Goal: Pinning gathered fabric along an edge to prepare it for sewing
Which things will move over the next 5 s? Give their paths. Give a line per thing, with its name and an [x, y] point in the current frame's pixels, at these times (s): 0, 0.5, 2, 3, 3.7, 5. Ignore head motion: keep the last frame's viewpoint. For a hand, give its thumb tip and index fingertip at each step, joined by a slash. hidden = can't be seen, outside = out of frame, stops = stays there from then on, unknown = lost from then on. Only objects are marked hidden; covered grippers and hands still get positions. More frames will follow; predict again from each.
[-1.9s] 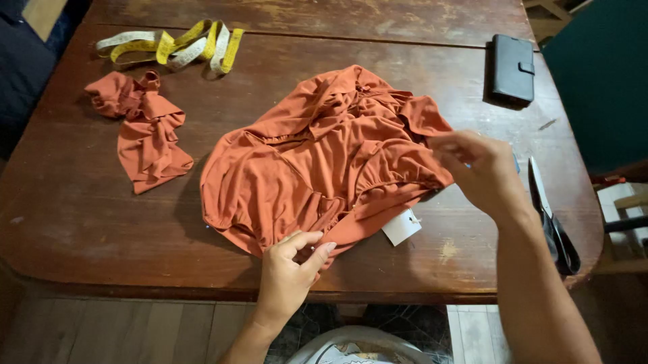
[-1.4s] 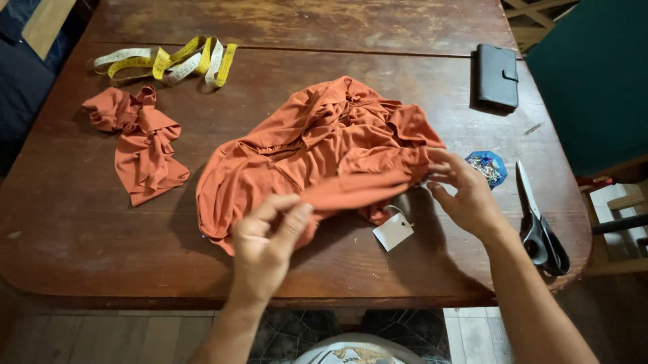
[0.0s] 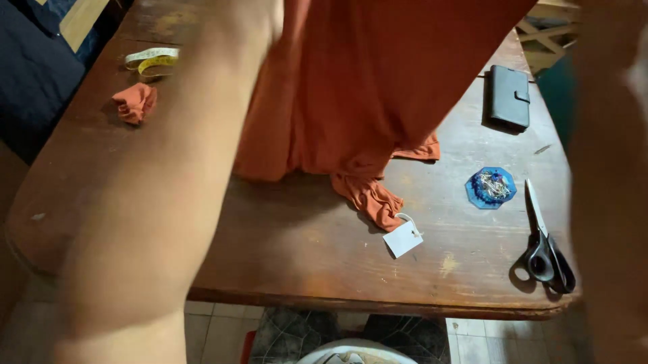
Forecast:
orange gathered garment: [367, 138] [418, 100] [410, 134] [360, 186] [361, 187] [368, 187]

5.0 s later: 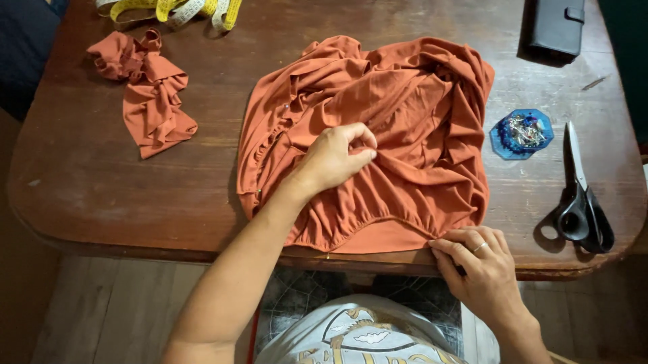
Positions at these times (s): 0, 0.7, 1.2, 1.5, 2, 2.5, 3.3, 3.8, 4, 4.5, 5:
left hand: [373, 154]/[374, 151] [385, 150]/[381, 127] [374, 138]/[380, 129] [367, 141]/[374, 138] [385, 217]/[376, 216] [382, 214]/[374, 217] [393, 245]/[381, 250] stops
right hand: [434, 248]/[434, 242] [385, 284]/[394, 276] [383, 290]/[395, 283] [383, 287]/[396, 285] [384, 287]/[397, 287] [384, 287]/[396, 286] [385, 287]/[398, 284] [413, 240]/[420, 245] [411, 231]/[419, 240] [417, 249]/[421, 251] [400, 256]/[392, 246]

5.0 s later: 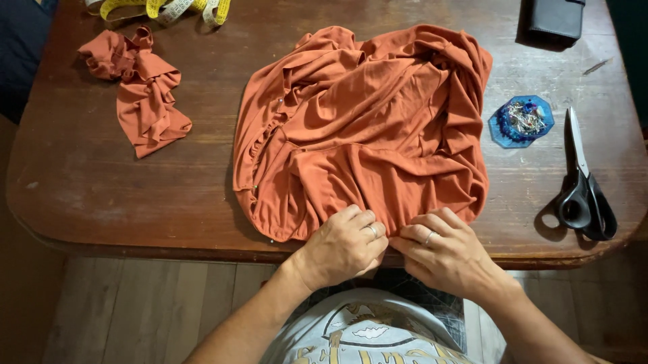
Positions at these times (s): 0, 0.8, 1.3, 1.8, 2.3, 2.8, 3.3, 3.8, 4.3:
left hand: [386, 241]/[376, 244] [373, 232]/[365, 241] [371, 234]/[364, 240] [374, 247]/[373, 244] [382, 246]/[376, 246] stops
right hand: [398, 249]/[389, 239] [396, 250]/[387, 239] [396, 250]/[387, 239] [396, 250]/[388, 240] [400, 250]/[391, 239] [530, 158]/[531, 157] [535, 126]/[532, 121] [539, 120]/[544, 129] [552, 112]/[547, 109]

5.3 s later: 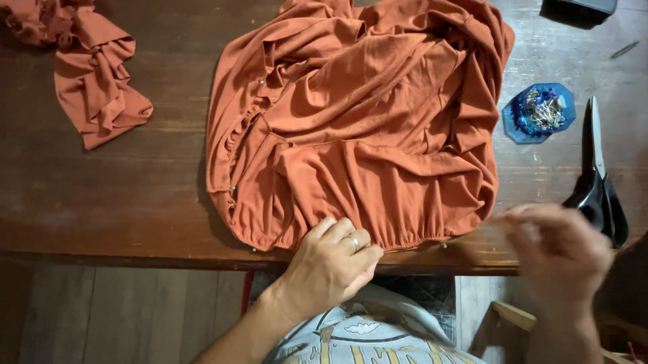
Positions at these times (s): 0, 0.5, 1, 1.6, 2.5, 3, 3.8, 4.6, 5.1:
sewing pin: [488, 221] [383, 245] [382, 244] [382, 243] [387, 266] [383, 265] [383, 262] [385, 245] hidden
left hand: [375, 257]/[371, 255] [376, 254]/[374, 250] [375, 253]/[371, 253] [378, 247]/[373, 252] [375, 245]/[378, 254] [372, 247]/[376, 255] [374, 246]/[374, 256] stops
right hand: [497, 221]/[506, 217] [392, 251]/[395, 242] [390, 249]/[395, 243] [390, 247]/[391, 238] [389, 275]/[392, 265] [383, 279]/[383, 273] [381, 271]/[388, 266] [391, 246]/[392, 237] [387, 255]/[396, 232]

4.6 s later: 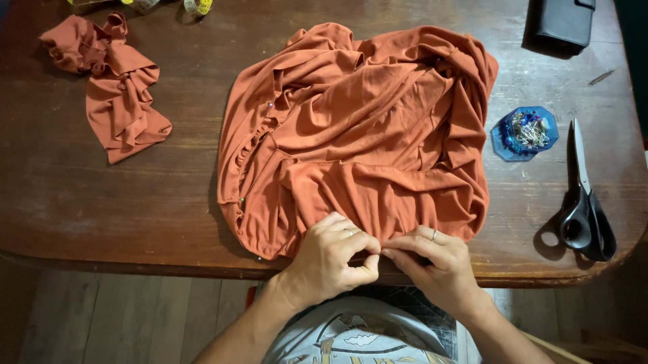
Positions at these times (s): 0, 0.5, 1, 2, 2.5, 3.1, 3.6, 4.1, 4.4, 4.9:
orange gathered garment: [356, 140] [357, 141] [356, 141] [376, 222] [376, 222] [376, 222] [364, 154] [363, 158] [361, 155] [337, 142]
sewing pin: [382, 252] hidden hidden hidden hidden [391, 271] [391, 271] hidden hidden hidden
left hand: [370, 248]/[370, 252] [370, 247]/[371, 254] [375, 265]/[369, 264] unknown
right hand: [387, 253]/[388, 244] [383, 261]/[392, 239] [387, 272]/[383, 264] unknown

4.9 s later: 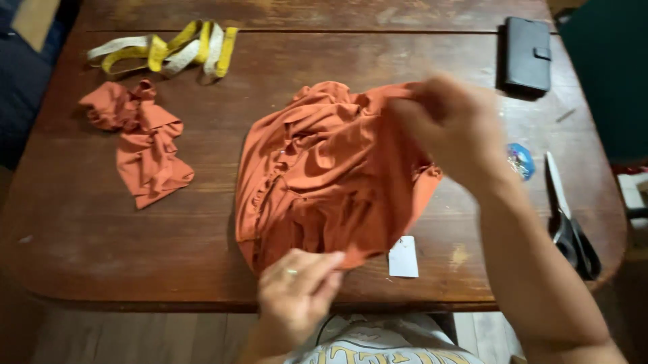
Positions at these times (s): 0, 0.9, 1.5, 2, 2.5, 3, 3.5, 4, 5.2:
orange gathered garment: [334, 177] [340, 165] [353, 147] [337, 57] [388, 20] [364, 122] [369, 147] stops
left hand: [338, 268]/[339, 256] [311, 229]/[311, 224] [280, 124]/[286, 128] outside/[220, 37] [260, 49]/[261, 67] [297, 230]/[298, 228] [320, 232]/[303, 228] [280, 134]/[280, 138] [349, 247]/[355, 239]
right hand: [389, 108]/[399, 115] [402, 180]/[397, 167] [479, 87]/[481, 79] unknown

